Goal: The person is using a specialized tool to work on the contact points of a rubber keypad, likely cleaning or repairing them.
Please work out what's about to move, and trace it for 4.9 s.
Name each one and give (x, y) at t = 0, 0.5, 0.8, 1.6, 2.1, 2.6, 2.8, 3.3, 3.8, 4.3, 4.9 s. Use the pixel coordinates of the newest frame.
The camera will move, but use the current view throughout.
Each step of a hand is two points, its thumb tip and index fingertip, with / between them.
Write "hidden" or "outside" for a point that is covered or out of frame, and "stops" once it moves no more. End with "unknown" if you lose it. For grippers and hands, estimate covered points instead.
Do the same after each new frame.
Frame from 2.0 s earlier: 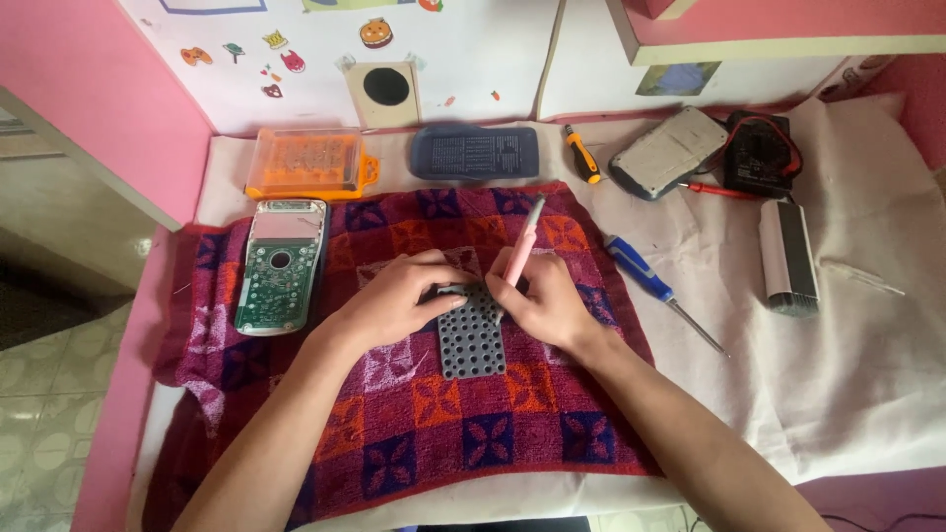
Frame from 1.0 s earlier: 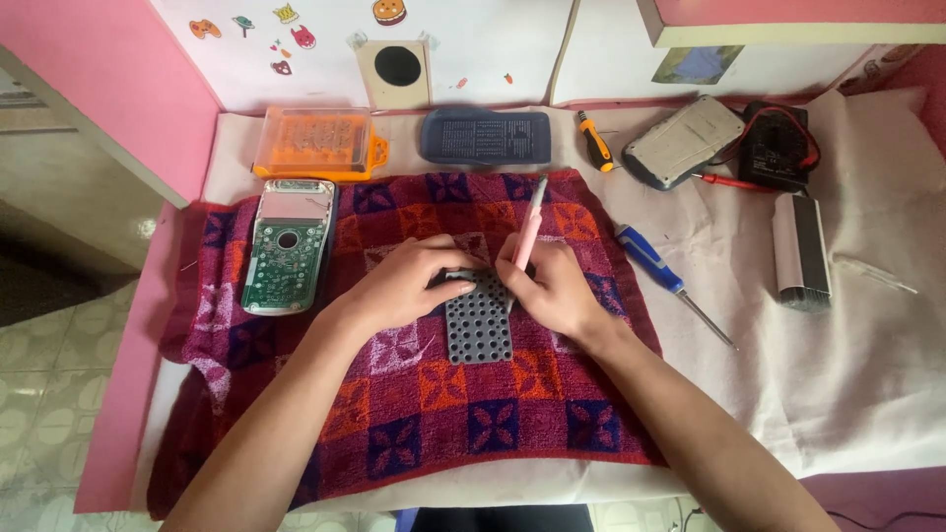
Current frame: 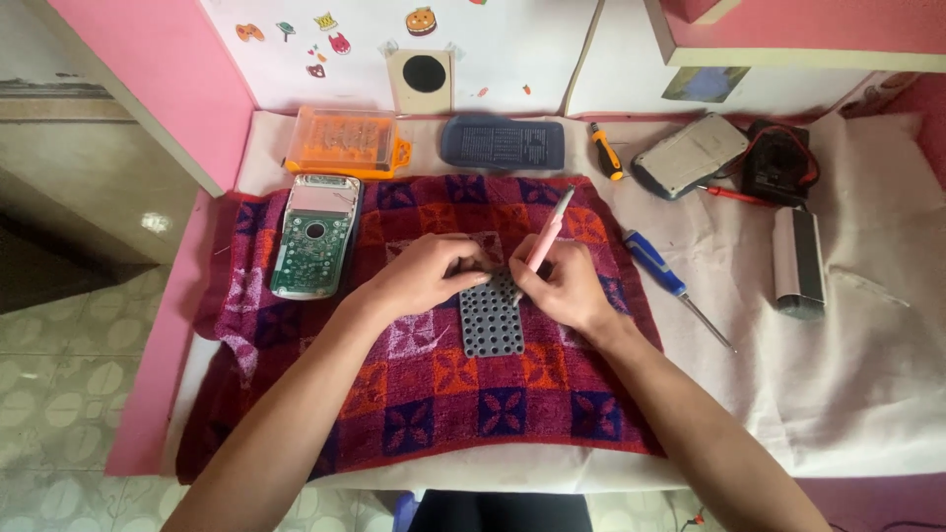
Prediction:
gray rubber keypad: (491, 313) (484, 297) (484, 295) (485, 300) stops
left hand: (483, 281)/(487, 272) (478, 260)/(481, 253) (489, 285)/(482, 253) (494, 359)/(504, 263) stops
right hand: (508, 262)/(509, 271) (512, 246)/(514, 252) (512, 245)/(517, 253) (509, 252)/(513, 257) (515, 247)/(518, 251) (522, 250)/(520, 256) (521, 253)/(520, 257) (509, 258)/(512, 263) (501, 259)/(506, 266) (522, 249)/(522, 254) (524, 245)/(522, 251)

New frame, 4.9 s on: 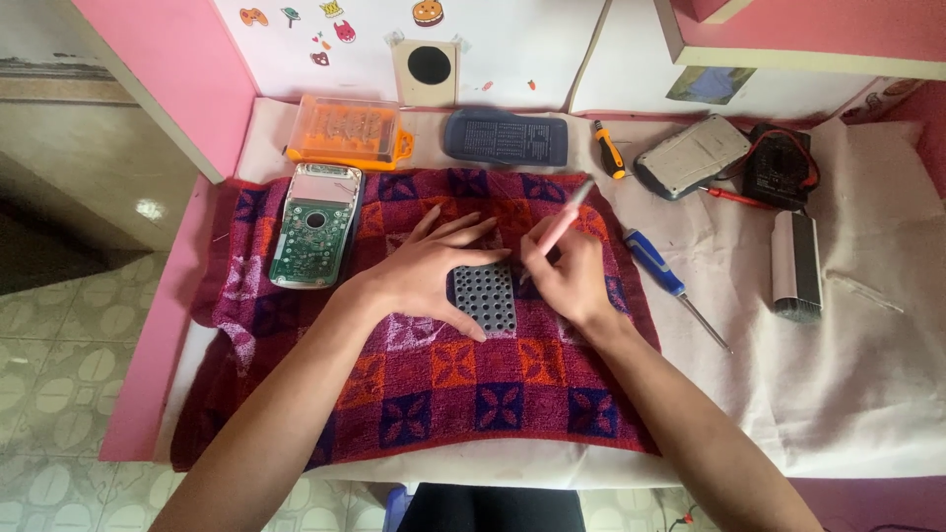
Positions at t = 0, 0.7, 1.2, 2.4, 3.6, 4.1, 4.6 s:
left hand: (490, 353)/(509, 254) (498, 345)/(508, 242) (448, 219)/(473, 187) (474, 323)/(479, 257) stops
right hand: (526, 239)/(524, 245) (513, 244)/(514, 251) (503, 250)/(506, 256) (503, 251)/(507, 257) (501, 255)/(507, 261) (511, 254)/(516, 262) (515, 250)/(515, 256)

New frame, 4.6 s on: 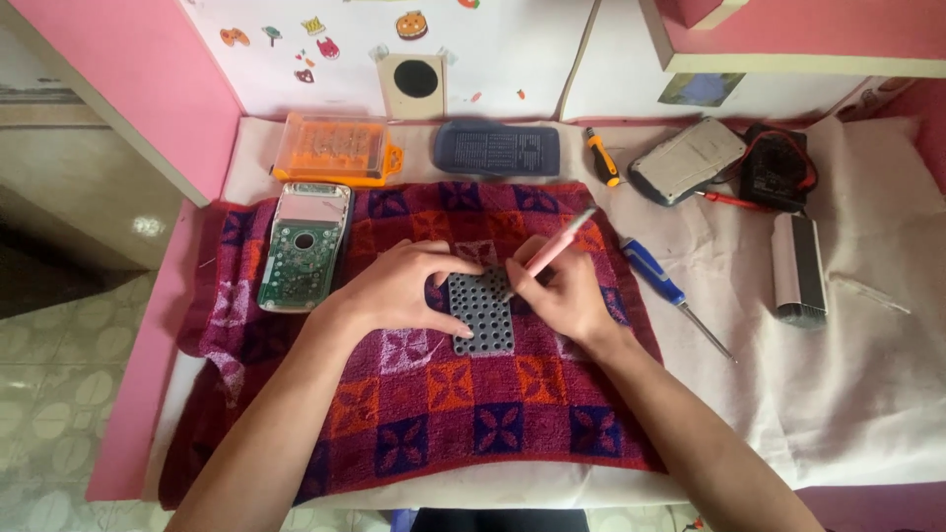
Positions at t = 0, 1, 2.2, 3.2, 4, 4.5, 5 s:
pink pen-shaped tool: (550, 251) (538, 259) (535, 261) (535, 260) (523, 267) stops
right hand: (507, 266)/(508, 271) (486, 277)/(499, 285) (486, 278)/(492, 282) (485, 276)/(491, 280) (473, 283)/(484, 292) (473, 279)/(481, 284) (474, 280)/(481, 281)

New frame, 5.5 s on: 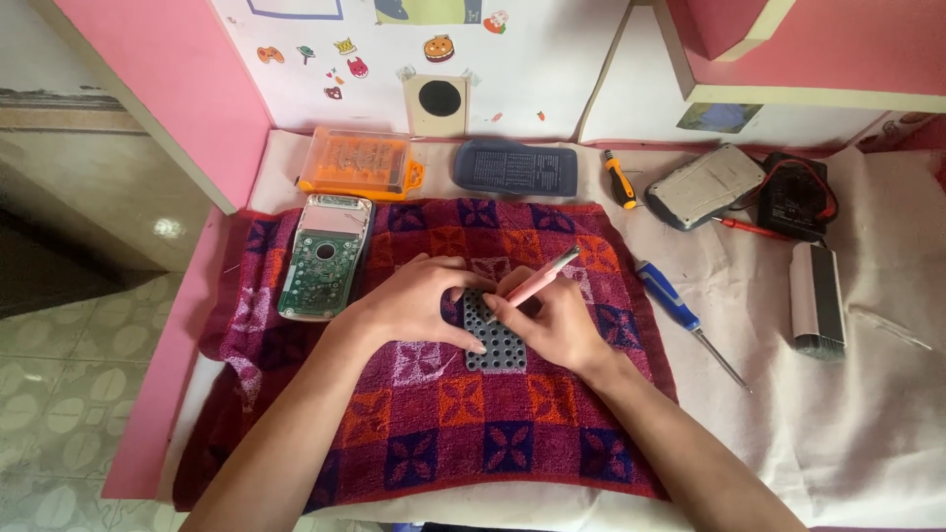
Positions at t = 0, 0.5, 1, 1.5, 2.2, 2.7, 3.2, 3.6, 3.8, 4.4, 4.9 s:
pink pen-shaped tool: (534, 282) (537, 281) (536, 283) (530, 285) (539, 283) (554, 272) (529, 284) (547, 278) (559, 270) (528, 287) (564, 267)
right hand: (485, 299)/(491, 300) (489, 295)/(495, 299) (489, 300)/(495, 300) (480, 305)/(485, 305) (493, 298)/(498, 299) (508, 287)/(516, 294) (479, 302)/(486, 306) (499, 291)/(509, 299) (516, 285)/(521, 292) (480, 304)/(490, 309) (520, 285)/(526, 291)

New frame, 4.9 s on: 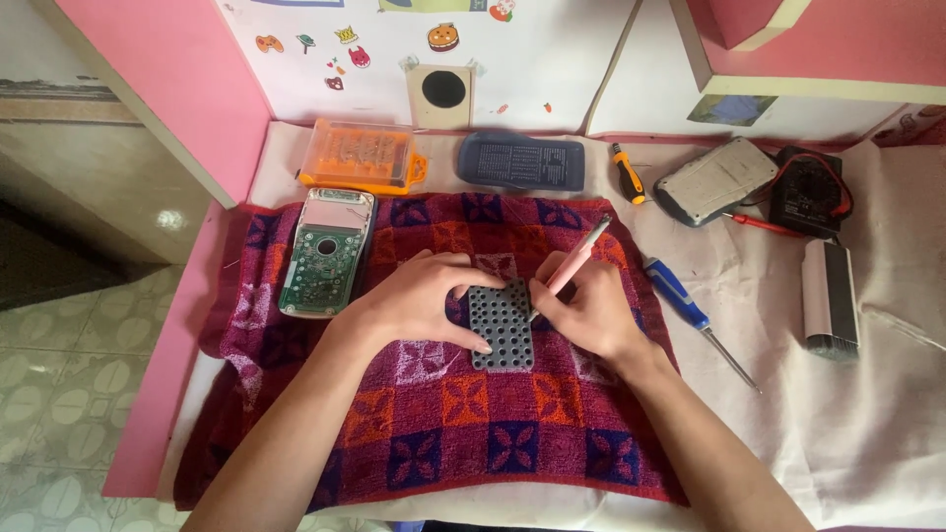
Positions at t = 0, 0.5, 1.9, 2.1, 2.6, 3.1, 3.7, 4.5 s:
pink pen-shaped tool: (571, 265) (536, 287) (583, 262) (554, 281) (573, 269) (549, 284) (577, 267) (555, 283)
right hand: (525, 283)/(531, 288) (484, 304)/(491, 303) (537, 276)/(542, 283) (496, 298)/(501, 295) (522, 289)/(527, 292) (493, 300)/(498, 297) (529, 289)/(536, 293) (501, 301)/(506, 297)

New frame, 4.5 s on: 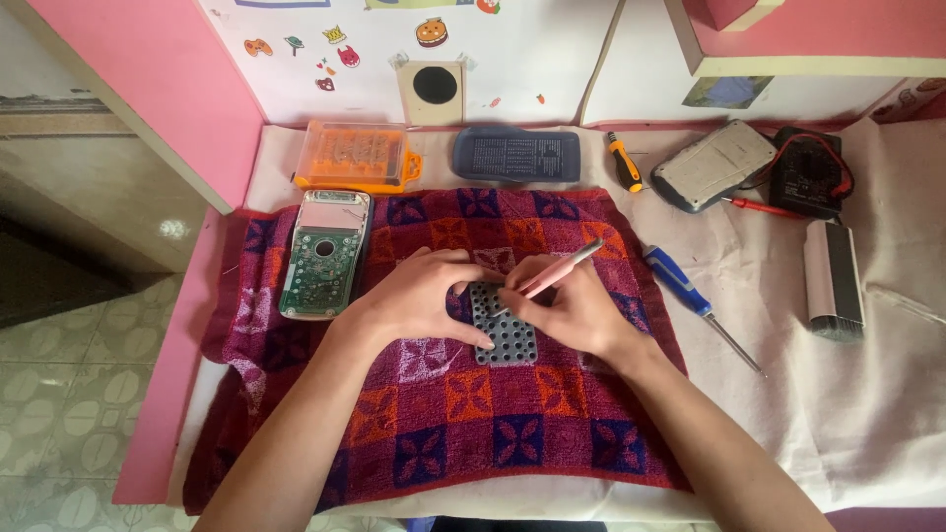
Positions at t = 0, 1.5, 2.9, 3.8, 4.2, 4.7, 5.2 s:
pink pen-shaped tool: (551, 275) (562, 264) (579, 247) (571, 252) (539, 272) (549, 266) (572, 258)
right hand: (499, 295)/(503, 292) (501, 284)/(505, 287) (535, 266)/(542, 270) (520, 266)/(529, 273) (487, 289)/(494, 289) (501, 283)/(508, 287) (514, 275)/(517, 278)

